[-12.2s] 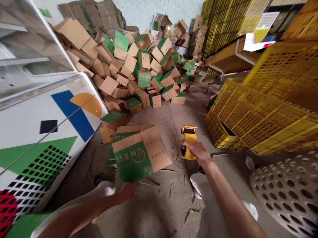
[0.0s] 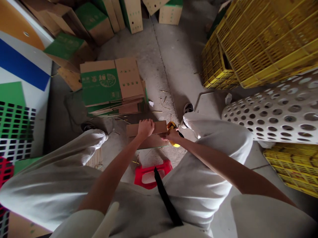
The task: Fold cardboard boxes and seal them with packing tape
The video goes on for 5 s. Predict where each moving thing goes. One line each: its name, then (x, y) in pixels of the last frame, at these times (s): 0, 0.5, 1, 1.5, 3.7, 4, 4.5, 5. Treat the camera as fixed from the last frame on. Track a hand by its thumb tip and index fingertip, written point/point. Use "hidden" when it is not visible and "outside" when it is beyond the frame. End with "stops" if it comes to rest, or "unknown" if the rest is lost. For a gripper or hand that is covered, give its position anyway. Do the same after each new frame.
yellow tape dispenser: hidden hidden hidden (173, 132) hidden (157, 132) stops
left hand: (152, 121)/(150, 124) (152, 121)/(151, 123) (152, 121)/(151, 123) (151, 121)/(150, 123) (150, 123)/(149, 123) (149, 122)/(149, 123) (149, 122)/(149, 123) (137, 121)/(137, 124)

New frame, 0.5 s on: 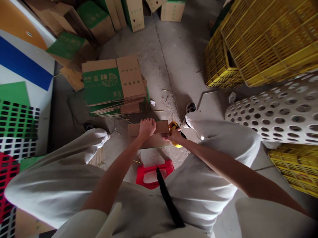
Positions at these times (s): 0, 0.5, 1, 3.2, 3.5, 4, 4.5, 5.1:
yellow tape dispenser: hidden hidden (174, 132) hidden (158, 131) (156, 133) (158, 133) (147, 134)
left hand: (154, 120)/(152, 123) (154, 120)/(152, 123) (153, 120)/(152, 123) (152, 122)/(151, 123) (151, 122)/(151, 123) (151, 122)/(151, 123) (139, 121)/(139, 123) (139, 121)/(140, 123)

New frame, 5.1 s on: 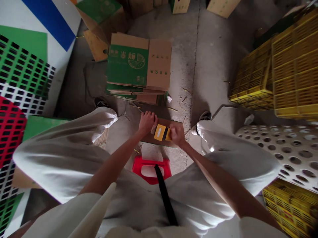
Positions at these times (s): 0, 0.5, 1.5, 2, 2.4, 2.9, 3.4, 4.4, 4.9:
yellow tape dispenser: (162, 134) (162, 131) (162, 129) (161, 129) (158, 128) (151, 125) (161, 128) (155, 129) (160, 131)
left hand: (156, 116)/(154, 118) (144, 115)/(148, 114) unknown
right hand: (170, 125)/(171, 133) (168, 122)/(169, 131) (167, 122)/(166, 128) (166, 122)/(166, 129) (164, 122)/(166, 130) (156, 118)/(161, 126) (165, 122)/(169, 128) (160, 122)/(166, 129) (165, 124)/(170, 129)

